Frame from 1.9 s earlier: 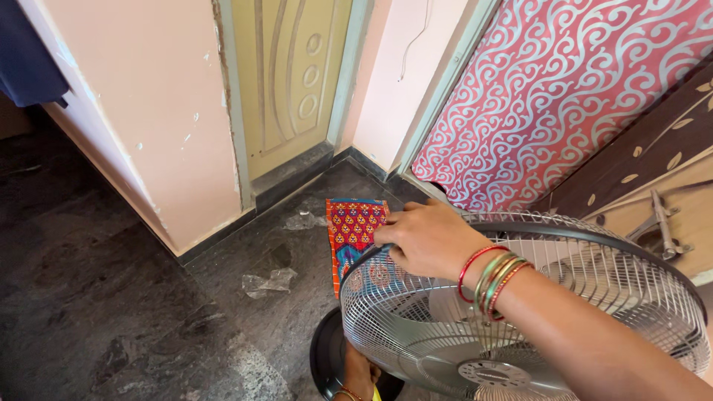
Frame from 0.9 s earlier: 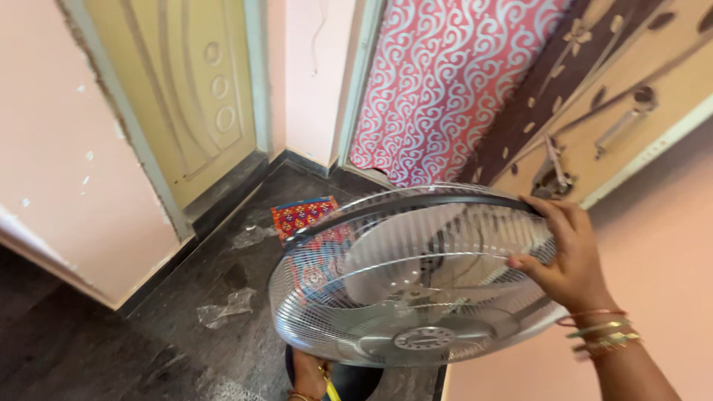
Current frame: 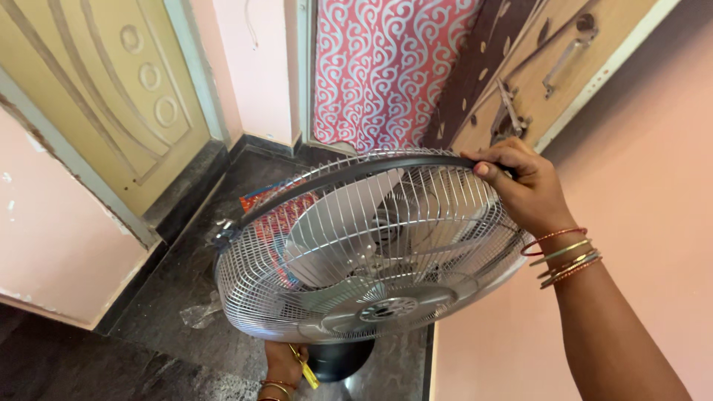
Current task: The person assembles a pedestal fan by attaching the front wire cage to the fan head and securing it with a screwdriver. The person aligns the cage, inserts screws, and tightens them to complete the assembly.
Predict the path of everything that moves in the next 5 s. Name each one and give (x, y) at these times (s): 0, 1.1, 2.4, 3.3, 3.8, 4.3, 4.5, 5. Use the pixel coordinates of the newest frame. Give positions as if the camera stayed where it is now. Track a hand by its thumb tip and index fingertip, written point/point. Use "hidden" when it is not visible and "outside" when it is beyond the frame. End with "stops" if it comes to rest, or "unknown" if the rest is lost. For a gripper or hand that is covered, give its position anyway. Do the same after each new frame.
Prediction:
round wire fan cage with black rim: (373, 251) (367, 251) (420, 243) (408, 245) (397, 248) stops
yellow-handled screwdriver: (305, 369) (303, 376) (276, 392) (283, 387) (270, 380) (234, 385) (223, 384) hidden
left hand: (278, 323)/(290, 326) (265, 327)/(287, 327) (272, 332)/(285, 347) (258, 325)/(284, 342) (235, 315)/(266, 336) (212, 283)/(238, 322) (212, 273)/(233, 284) (225, 246)/(217, 259)
right hand: (477, 167)/(468, 155) (499, 258)/(489, 252) (401, 310)/(385, 302) (571, 244)/(542, 206) (564, 229)/(534, 204) (548, 260)/(519, 241) (535, 271)/(511, 246) (505, 285)/(488, 262)

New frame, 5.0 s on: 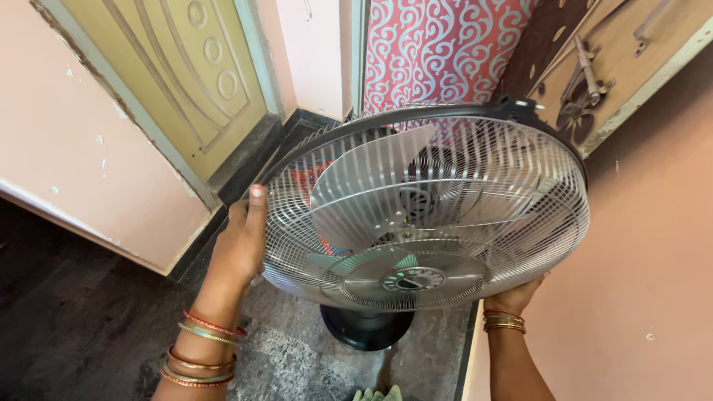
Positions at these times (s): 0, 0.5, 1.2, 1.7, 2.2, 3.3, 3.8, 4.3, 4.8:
round wire fan cage with black rim: (421, 214) (429, 214) (415, 217) (404, 213) (401, 213) (418, 211) (411, 226) (408, 225) (425, 229)
yellow-handled screwdriver: hidden hidden hidden hidden hidden hidden (274, 228) (328, 176) (330, 180)
left hand: (253, 192)/(250, 209) (324, 250)/(268, 180) (308, 259)/(250, 206) (301, 256)/(245, 209) (303, 252)/(246, 203) (306, 262)/(247, 213) (415, 244)/(382, 132) (467, 209)/(437, 107) (464, 208)/(431, 115)
right hand: (548, 266)/(533, 240) (519, 270)/(508, 258) (537, 257)/(527, 242) (589, 239)/(553, 220) (566, 200)/(554, 182) (484, 287)/(453, 265) (483, 281)/(459, 259) (476, 275)/(451, 260) (602, 240)/(591, 229)

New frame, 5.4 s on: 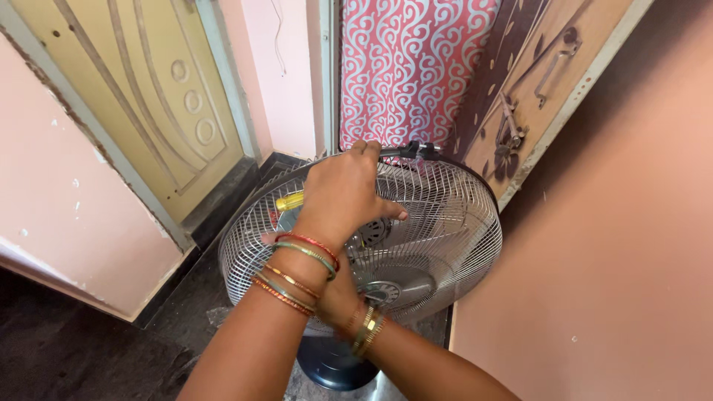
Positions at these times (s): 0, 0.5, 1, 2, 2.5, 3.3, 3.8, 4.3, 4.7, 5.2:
round wire fan cage with black rim: (368, 245) (368, 246) (356, 248) (350, 252) (346, 251) (345, 251) (350, 248) (350, 247) (361, 243) (375, 250)
yellow-handled screwdriver: (294, 200) (369, 220) (448, 242) (382, 121) (352, 138) (357, 133) (355, 144) (470, 123) (484, 162) (502, 183)
left hand: (401, 220)/(370, 159) (403, 221)/(370, 167) (406, 221)/(385, 152) (406, 227)/(401, 159) (404, 226)/(396, 162) (403, 227)/(397, 167) (407, 220)/(390, 172) (411, 221)/(409, 148) (420, 211)/(419, 154) (438, 201)/(443, 167)
right hand: (283, 272)/(288, 242) (303, 254)/(297, 246) (471, 257)/(455, 231) (369, 127)/(377, 104) (357, 152)/(352, 131) (355, 153)/(335, 124) (349, 166)/(342, 137) (445, 137)/(461, 107) (456, 163)/(468, 155) (475, 178)/(483, 175)

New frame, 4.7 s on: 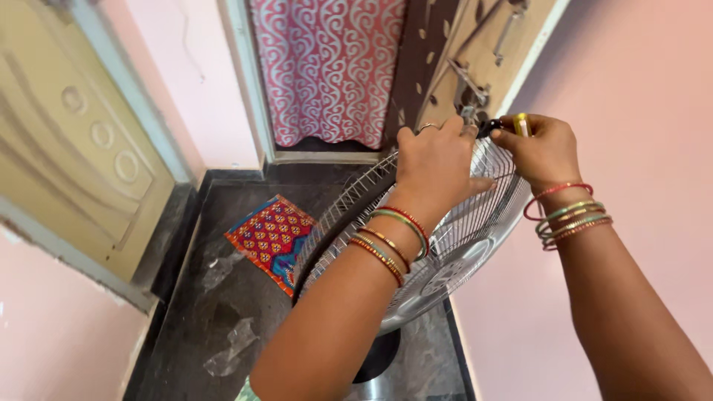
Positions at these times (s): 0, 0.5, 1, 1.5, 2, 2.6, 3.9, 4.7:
round wire fan cage with black rim: (418, 239) (429, 242) (421, 255) (410, 250) (419, 248) (424, 246) (450, 263) (450, 265)
yellow-handled screwdriver: (521, 126) (536, 141) (553, 163) (541, 168) (569, 174) (527, 185) (545, 176) (547, 171)
left hand: (488, 192)/(468, 133) (498, 176)/(483, 141) (497, 156)/(502, 152) (500, 171)/(522, 148) (515, 166)/(534, 147) (524, 174)/(549, 162) (547, 189)/(572, 179) (552, 191)/(578, 180)
right hand: (493, 133)/(499, 122) (507, 143)/(511, 138) (522, 161)/(527, 154) (517, 166)/(526, 160) (566, 137)/(573, 167) (519, 186)/(536, 189) (538, 178)/(543, 199) (547, 179)/(546, 194)

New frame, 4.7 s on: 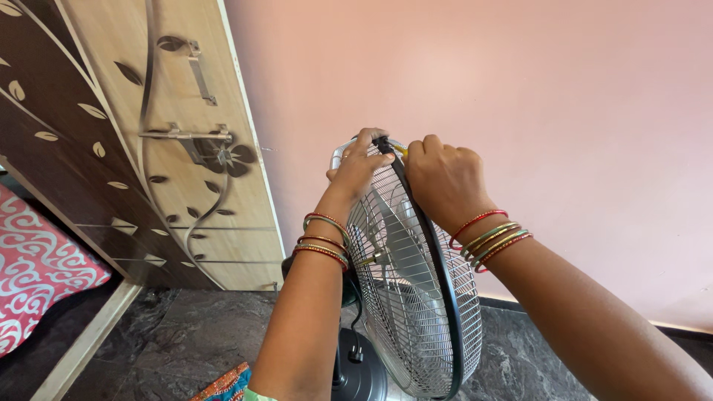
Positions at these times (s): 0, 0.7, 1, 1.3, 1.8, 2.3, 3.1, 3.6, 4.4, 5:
left hand: (392, 159)/(387, 137) (391, 162)/(386, 141) (391, 163)/(386, 140) (392, 163)/(385, 141) (406, 170)/(383, 138) (408, 166)/(387, 137) (410, 166)/(388, 137) (410, 167)/(388, 137) stops
right hand: (412, 157)/(424, 165) (407, 160)/(420, 160) (405, 160)/(419, 162) (416, 151)/(413, 139) (418, 147)/(424, 151) (414, 155)/(412, 135) (413, 150)/(431, 152) (406, 150)/(423, 150) (417, 160)/(416, 156) (411, 147)/(424, 156)

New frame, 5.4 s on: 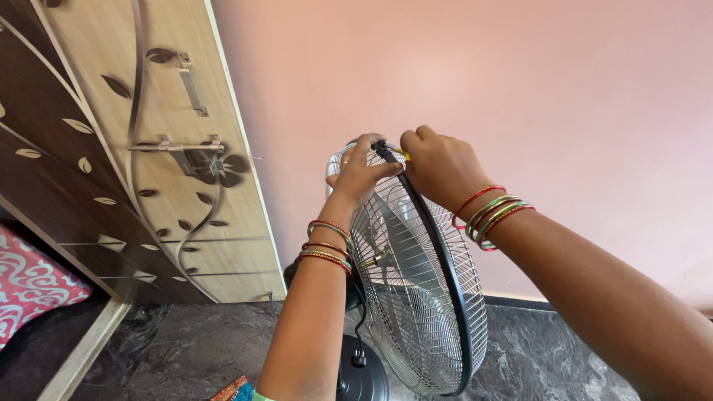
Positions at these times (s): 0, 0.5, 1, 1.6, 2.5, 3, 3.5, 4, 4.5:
right hand: (407, 158)/(412, 151) (401, 151)/(419, 164) (412, 156)/(414, 155) (398, 160)/(410, 146) (404, 150)/(414, 153) (412, 157)/(416, 160) (399, 153)/(417, 150) (419, 157)/(419, 156) (412, 159)/(422, 167)

